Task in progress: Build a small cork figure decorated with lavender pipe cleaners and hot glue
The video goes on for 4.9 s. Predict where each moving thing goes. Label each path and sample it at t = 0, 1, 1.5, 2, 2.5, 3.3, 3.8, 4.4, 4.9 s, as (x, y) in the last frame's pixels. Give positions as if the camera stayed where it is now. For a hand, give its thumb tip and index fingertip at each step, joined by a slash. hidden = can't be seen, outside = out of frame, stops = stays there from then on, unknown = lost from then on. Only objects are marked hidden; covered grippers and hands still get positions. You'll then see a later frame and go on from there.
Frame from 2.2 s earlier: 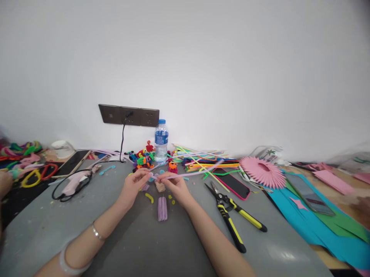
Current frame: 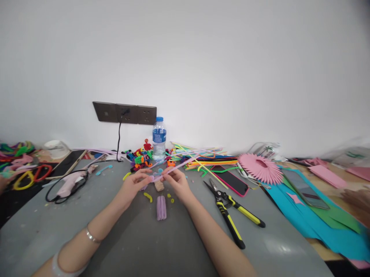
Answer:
lavender pipe cleaner with coiled end: (173, 168) (175, 176) (172, 170) (172, 170) (173, 173) (170, 170) (172, 173) (168, 170) (171, 174)
left hand: (153, 178)/(153, 182) (151, 175)/(151, 179) (154, 179)/(153, 183) (155, 182)/(153, 185) (153, 179)/(153, 177) (160, 190)/(156, 195) (153, 178)/(153, 182) (156, 182)/(153, 183) (154, 178)/(153, 178)

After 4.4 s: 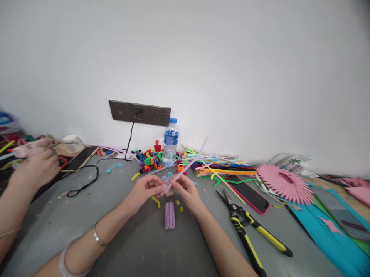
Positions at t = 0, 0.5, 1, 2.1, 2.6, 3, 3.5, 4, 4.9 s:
lavender pipe cleaner with coiled end: (180, 175) (183, 179) (180, 177) (164, 183) (179, 178) (181, 178) (180, 181) (178, 181) (176, 182)
left hand: (167, 187)/(162, 187) (164, 182)/(163, 182) (169, 189)/(164, 188) (171, 205)/(161, 193) (170, 189)/(164, 183) (168, 183)/(162, 183) (167, 181)/(165, 186) (166, 183)/(162, 187) (169, 192)/(161, 191)
right hand: (172, 182)/(171, 184) (172, 182)/(174, 183) (171, 183)/(172, 184) (166, 199)/(169, 201) (169, 184)/(171, 188) (169, 181)/(169, 186) (167, 182)/(169, 187) (171, 184)/(171, 186) (166, 190)/(172, 191)

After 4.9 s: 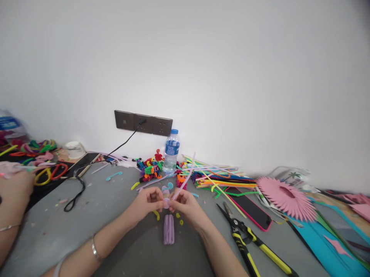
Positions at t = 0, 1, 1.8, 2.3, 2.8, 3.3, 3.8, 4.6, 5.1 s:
lavender pipe cleaner with coiled end: (177, 194) (175, 191) (177, 200) (182, 190) (175, 191) (171, 200) (169, 211) (179, 191) (182, 189)
left hand: (170, 204)/(162, 203) (168, 200)/(158, 195) (171, 214)/(160, 206) (167, 196)/(164, 195) (168, 200)/(163, 199) (172, 223)/(161, 210) (173, 236)/(173, 221) (170, 205)/(167, 201) (170, 203)/(164, 204)
right hand: (168, 202)/(173, 203) (171, 195)/(170, 197) (170, 210)/(171, 211) (171, 191)/(174, 198) (167, 196)/(167, 201) (169, 211)/(169, 209) (170, 225)/(169, 226) (172, 195)/(174, 199) (175, 194)/(178, 198)

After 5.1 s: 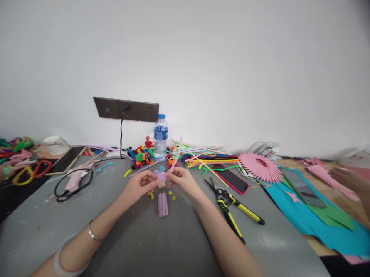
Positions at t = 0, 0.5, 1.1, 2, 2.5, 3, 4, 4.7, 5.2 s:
lavender pipe cleaner with coiled end: (171, 170) (180, 167) (167, 178) (176, 166) (178, 164) (169, 170) (165, 175) (164, 170) (159, 173)
lavender pipe cleaner covered cylinder: (163, 205) (163, 205) (163, 205) (167, 206) (165, 196) (151, 181) (149, 182) (149, 180) (147, 185)
left hand: (161, 183)/(156, 185) (168, 201)/(157, 203) (166, 191)/(161, 192) (169, 208)/(159, 207) (162, 201)/(167, 190) (158, 183)/(157, 174) (157, 183)/(159, 178) (158, 178)/(159, 184) (163, 184)/(160, 187)
right hand: (165, 175)/(168, 178) (173, 174)/(177, 177) (162, 186)/(165, 190) (170, 170)/(172, 174) (174, 167)/(175, 170) (164, 175)/(166, 180) (156, 181)/(160, 185) (160, 177)/(163, 179) (158, 181)/(157, 182)

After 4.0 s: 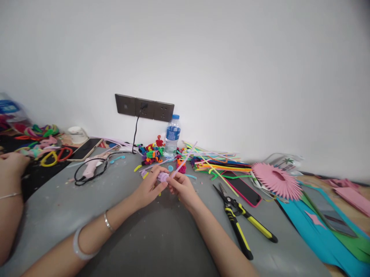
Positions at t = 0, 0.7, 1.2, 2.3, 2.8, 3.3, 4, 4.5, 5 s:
lavender pipe cleaner with coiled end: (174, 174) (174, 168) (169, 171) (184, 161) (178, 168) (175, 178) (173, 186) (181, 165) (182, 165)
lavender pipe cleaner covered cylinder: (161, 178) (161, 176) (158, 180) (164, 171) (165, 178) (168, 185) (169, 191) (164, 176) (163, 176)
left hand: (166, 180)/(168, 176) (168, 175)/(167, 182) (172, 182)/(168, 185) (176, 168)/(171, 172) (179, 180)/(173, 184) (182, 191)/(177, 193) (182, 200)/(178, 197) (177, 174)/(175, 179) (176, 174)/(172, 179)
right hand: (166, 178)/(169, 182) (170, 174)/(172, 178) (167, 178)/(165, 180) (183, 166)/(183, 169) (179, 174)/(180, 176) (180, 185)/(183, 186) (179, 196)/(181, 197) (178, 173)/(181, 177) (180, 173)/(183, 177)

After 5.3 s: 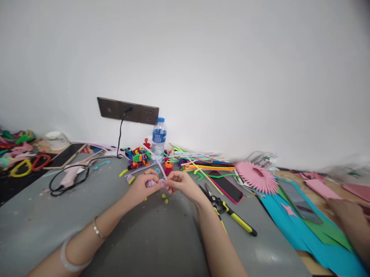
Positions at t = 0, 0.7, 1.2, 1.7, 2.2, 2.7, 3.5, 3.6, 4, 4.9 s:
lavender pipe cleaner with coiled end: (164, 174) (166, 166) (161, 168) (161, 169) (160, 172) (160, 169) (164, 179) (163, 180) (164, 186) (162, 194)
lavender pipe cleaner covered cylinder: (151, 183) (153, 181) (152, 181) (152, 179) (151, 179) (150, 180) (153, 191) (153, 194) (153, 202) (151, 213)
left hand: (163, 184)/(160, 188) (163, 183)/(160, 184) (158, 185)/(159, 179) (156, 179)/(157, 178) (153, 174)/(155, 181) (152, 170)/(154, 179) (158, 178)/(159, 186) (159, 182)/(160, 187) (161, 198)/(168, 196) (159, 210)/(158, 209)
right hand: (164, 181)/(167, 184) (165, 173)/(170, 180) (159, 175)/(164, 183) (158, 176)/(163, 182) (155, 179)/(160, 184) (167, 174)/(161, 171) (159, 184)/(159, 183) (159, 186)/(159, 182) (159, 197)/(155, 194) (158, 203)/(155, 202)

